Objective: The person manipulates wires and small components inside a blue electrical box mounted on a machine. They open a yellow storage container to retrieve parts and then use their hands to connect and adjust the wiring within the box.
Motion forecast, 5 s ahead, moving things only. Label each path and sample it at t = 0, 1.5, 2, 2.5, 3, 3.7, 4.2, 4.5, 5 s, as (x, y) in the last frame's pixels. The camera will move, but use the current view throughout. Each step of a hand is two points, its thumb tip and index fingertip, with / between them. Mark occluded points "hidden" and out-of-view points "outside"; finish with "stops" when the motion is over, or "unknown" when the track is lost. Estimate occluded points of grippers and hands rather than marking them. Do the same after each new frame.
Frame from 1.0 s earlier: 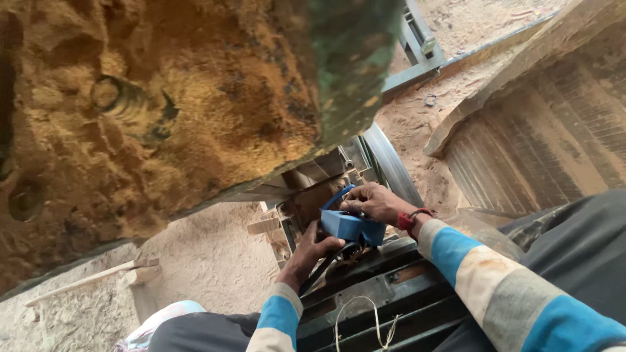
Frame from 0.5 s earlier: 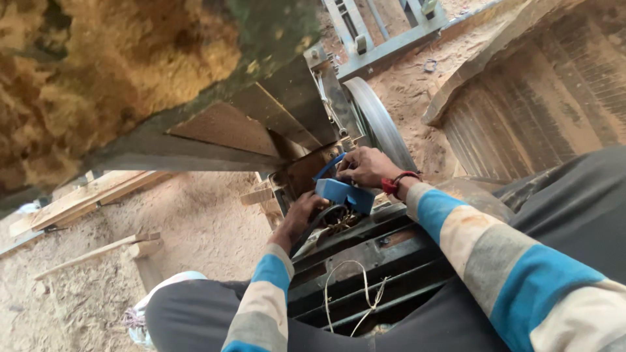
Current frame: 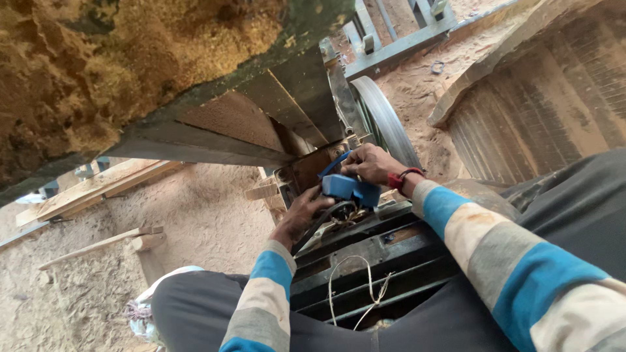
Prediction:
blue electrical box cover: (350, 189) (356, 198) (357, 202) (358, 204) (357, 205) (355, 205) (357, 203) (349, 204) (352, 199)
left hand: (331, 203)/(326, 188) (335, 211)/(329, 196) (335, 212)/(329, 197) (338, 210)/(331, 198) (340, 213)/(329, 196) (343, 213)/(331, 196) (332, 222)/(330, 202) (335, 234)/(334, 210) (330, 208)/(328, 195)
right hand: (344, 171)/(348, 171) (343, 176)/(349, 185) (350, 180)/(357, 188) (350, 181)/(356, 190) (355, 184)/(357, 189) (353, 184)/(354, 189) (345, 185)/(347, 182) (335, 191)/(335, 186) (332, 188)/(335, 180)

